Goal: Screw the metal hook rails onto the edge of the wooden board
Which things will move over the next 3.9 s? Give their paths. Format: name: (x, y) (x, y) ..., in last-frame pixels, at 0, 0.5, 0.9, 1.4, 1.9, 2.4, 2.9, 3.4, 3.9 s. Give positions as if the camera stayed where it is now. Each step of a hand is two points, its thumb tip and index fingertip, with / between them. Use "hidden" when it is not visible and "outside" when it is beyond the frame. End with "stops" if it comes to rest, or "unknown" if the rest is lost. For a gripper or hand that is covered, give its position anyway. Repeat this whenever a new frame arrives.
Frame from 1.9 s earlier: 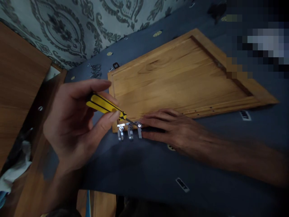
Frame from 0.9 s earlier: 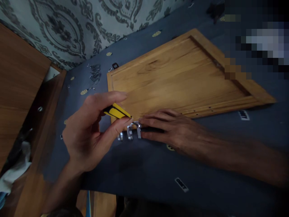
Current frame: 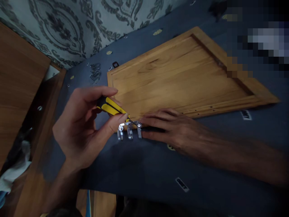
yellow and black screwdriver: (116, 109) (120, 111) (124, 113) (128, 116) (124, 114) (116, 109) (120, 110) (128, 112) (131, 116)
left hand: (125, 115)/(118, 90) (128, 116)/(124, 91) (129, 120)/(130, 91) (137, 124)/(141, 95) (125, 118)/(135, 87) (121, 110)/(115, 91) (127, 115)/(125, 90) (132, 116)/(143, 89) (141, 123)/(149, 92)

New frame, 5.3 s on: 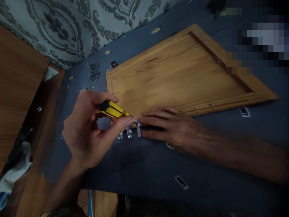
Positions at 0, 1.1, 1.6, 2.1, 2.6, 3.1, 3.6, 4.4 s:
yellow and black screwdriver: (118, 112) (109, 107) (114, 109) (118, 109) (119, 109) (123, 116) (121, 113) (107, 109)
left hand: (131, 116)/(123, 101) (119, 109)/(112, 82) (123, 111)/(119, 91) (128, 114)/(125, 95) (126, 116)/(128, 91) (133, 120)/(136, 93) (127, 119)/(123, 93) (111, 110)/(111, 89)

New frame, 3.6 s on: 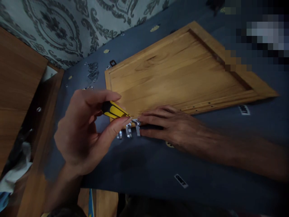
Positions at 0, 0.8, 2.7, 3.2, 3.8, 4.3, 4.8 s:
yellow and black screwdriver: (119, 112) (105, 108) hidden hidden (98, 103) (129, 131) (130, 130)
left hand: (125, 118)/(120, 92) (109, 109)/(107, 87) unknown

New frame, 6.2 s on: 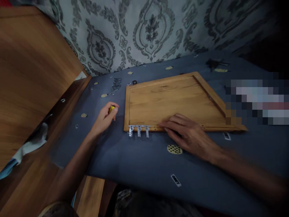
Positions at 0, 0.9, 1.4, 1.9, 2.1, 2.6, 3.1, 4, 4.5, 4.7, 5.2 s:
yellow and black screwdriver: (112, 108) (152, 111) (142, 108) stops
silver metal hook: hidden hidden hidden (116, 89) (119, 90) (155, 120) (160, 127) (164, 116) (158, 132) stops
left hand: (119, 109)/(118, 108) (152, 114)/(152, 107) (113, 90)/(110, 88) (113, 88)/(111, 86) (117, 88)/(115, 87) (151, 115)/(147, 118) (156, 121)/(153, 126) (122, 88)/(120, 84) (156, 139)/(155, 124) (161, 143)/(155, 126) (163, 140)/(156, 128)

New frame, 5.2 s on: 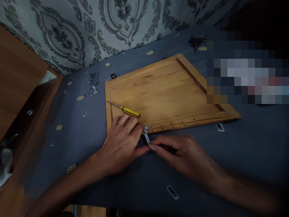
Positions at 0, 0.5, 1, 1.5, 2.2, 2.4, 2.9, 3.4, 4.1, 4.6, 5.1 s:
left hand: (152, 145)/(143, 130) (146, 143)/(141, 132) (149, 145)/(141, 133) (148, 145)/(140, 133) (148, 146)/(139, 134) (147, 150)/(138, 125) (144, 150)/(136, 131) (149, 151)/(138, 133) (148, 146)/(139, 135) stops
right hand: (151, 144)/(150, 154) (160, 139)/(148, 135) (159, 141)/(145, 137) (160, 142)/(143, 137) (161, 142)/(145, 137) (164, 140)/(145, 139) (165, 140)/(145, 139) (165, 140)/(144, 140) (166, 142)/(144, 137) stops

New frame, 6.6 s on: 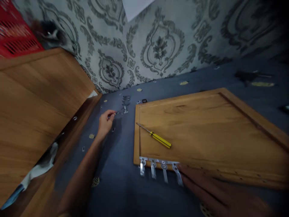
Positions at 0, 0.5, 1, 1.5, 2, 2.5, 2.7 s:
small metal screw: (116, 113) (119, 114) (121, 115) (119, 114) (174, 151) hidden hidden
left hand: (117, 112)/(115, 109) (123, 113)/(121, 109) (122, 115)/(120, 112) (121, 113)/(119, 111) (173, 149)/(168, 154) (174, 159)/(167, 162) (173, 161)/(166, 162)

